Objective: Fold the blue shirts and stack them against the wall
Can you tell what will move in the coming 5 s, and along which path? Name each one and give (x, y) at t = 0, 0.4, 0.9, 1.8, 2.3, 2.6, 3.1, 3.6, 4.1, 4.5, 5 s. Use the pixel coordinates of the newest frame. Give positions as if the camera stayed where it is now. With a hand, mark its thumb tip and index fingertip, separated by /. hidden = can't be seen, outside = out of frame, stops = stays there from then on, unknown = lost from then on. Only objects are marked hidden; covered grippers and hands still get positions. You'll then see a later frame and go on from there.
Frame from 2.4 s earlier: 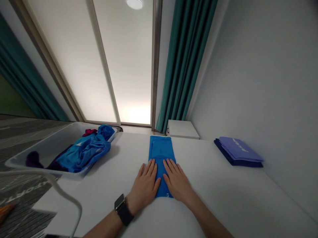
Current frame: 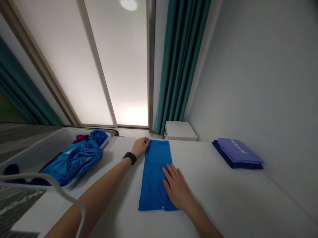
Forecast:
blue shirt with white marathon print: (158, 169) (157, 169) (158, 169) (159, 169) (159, 169) (159, 169) (158, 170) (158, 170) (159, 169) (159, 177) (160, 183)
left hand: (149, 141)/(149, 142) (154, 141)/(154, 143) (151, 142)/(154, 141) (153, 145)/(154, 141) (154, 193)/(160, 172) (154, 193)/(161, 175) (152, 215)/(153, 208) (153, 217)/(156, 201) (153, 203)/(155, 201) (140, 192)/(151, 179) (138, 209)/(152, 189)

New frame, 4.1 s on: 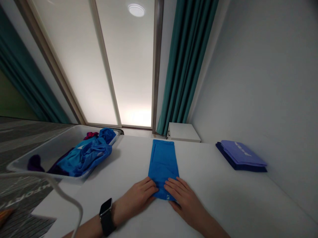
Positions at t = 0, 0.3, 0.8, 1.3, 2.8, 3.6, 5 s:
blue shirt with white marathon print: (164, 167) (164, 173) (165, 178) (165, 170) (163, 187) stops
left hand: (158, 197)/(160, 195) (146, 186)/(157, 175) (144, 202)/(157, 185) (154, 178)/(150, 188) (153, 163)/(149, 167) (151, 162)/(149, 165) (149, 164)/(152, 165)
right hand: (174, 199)/(163, 190) (177, 205)/(163, 196) (177, 201)/(166, 199) (167, 158)/(165, 160) (169, 161)/(166, 165) (173, 163)/(167, 164) (173, 162)/(172, 167)

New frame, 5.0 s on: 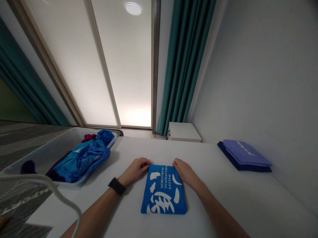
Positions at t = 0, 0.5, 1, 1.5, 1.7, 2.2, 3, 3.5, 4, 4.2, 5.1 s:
blue shirt with white marathon print: (164, 188) (164, 188) (163, 188) (162, 181) (158, 175) (159, 176) (160, 167) stops
left hand: (149, 166)/(152, 167) (155, 166)/(155, 168) (154, 165)/(153, 169) (144, 167)/(142, 172) (139, 175)/(137, 180) (138, 193)/(144, 184) (143, 180)/(146, 177) (141, 179)/(142, 181) (144, 185)/(147, 187) (158, 188)/(158, 189) (169, 182)/(169, 181)
right hand: (174, 163)/(173, 168) (174, 162)/(172, 166) (167, 219)/(158, 186) (177, 182)/(168, 169) (178, 166)/(169, 156) (175, 172)/(171, 168) (173, 183)/(169, 172) (172, 183)/(169, 171) (175, 185)/(171, 176) stops

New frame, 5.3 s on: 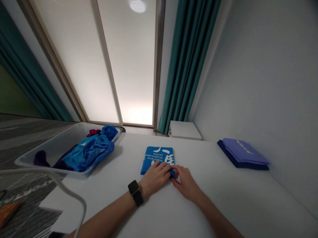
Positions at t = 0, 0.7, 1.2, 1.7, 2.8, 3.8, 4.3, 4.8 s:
left hand: (169, 176)/(169, 175) (171, 177)/(169, 177) (153, 174)/(155, 174) (144, 158)/(148, 153) (151, 145)/(150, 150) (149, 147)/(148, 151) stops
right hand: (175, 179)/(171, 171) (176, 178)/(171, 171) (176, 177)/(172, 177) (179, 167)/(173, 167) (173, 149)/(169, 148) (170, 148)/(166, 145) (172, 146)/(169, 145) (170, 147)/(166, 147)

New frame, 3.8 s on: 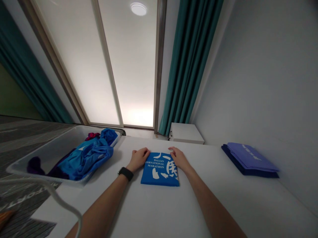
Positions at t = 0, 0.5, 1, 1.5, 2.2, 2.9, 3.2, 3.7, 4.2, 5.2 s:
left hand: (150, 151)/(149, 155) (149, 150)/(149, 156) (149, 150)/(148, 156) (149, 150)/(148, 157) (147, 150)/(148, 153) (148, 162)/(149, 153) (147, 164)/(149, 154) (153, 167)/(154, 156) (139, 156)/(142, 151) (158, 170)/(158, 158)
right hand: (172, 153)/(168, 150) (174, 151)/(170, 150) (172, 152)/(168, 152) (148, 167)/(149, 155) (140, 176)/(145, 160) (151, 166)/(155, 154) (152, 166)/(155, 155) (159, 169)/(162, 158) (178, 165)/(179, 156) (167, 168)/(170, 158)

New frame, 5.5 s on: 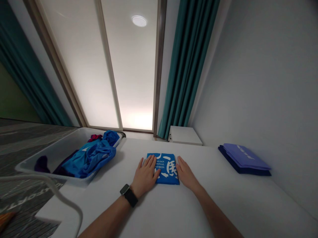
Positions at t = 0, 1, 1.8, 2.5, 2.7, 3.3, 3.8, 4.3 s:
left hand: (159, 170)/(159, 158) (157, 170)/(156, 158) (145, 158)/(145, 151) (178, 176)/(174, 158) (178, 178)/(174, 159) (176, 170)/(175, 160) (176, 174)/(176, 163) (175, 175)/(175, 164)
right hand: (177, 164)/(177, 157) (160, 167)/(166, 156) (179, 158)/(180, 152) (179, 152)/(173, 148) (179, 151)/(172, 148) (183, 153)/(177, 149) (185, 156)/(180, 149) (186, 157)/(182, 150)

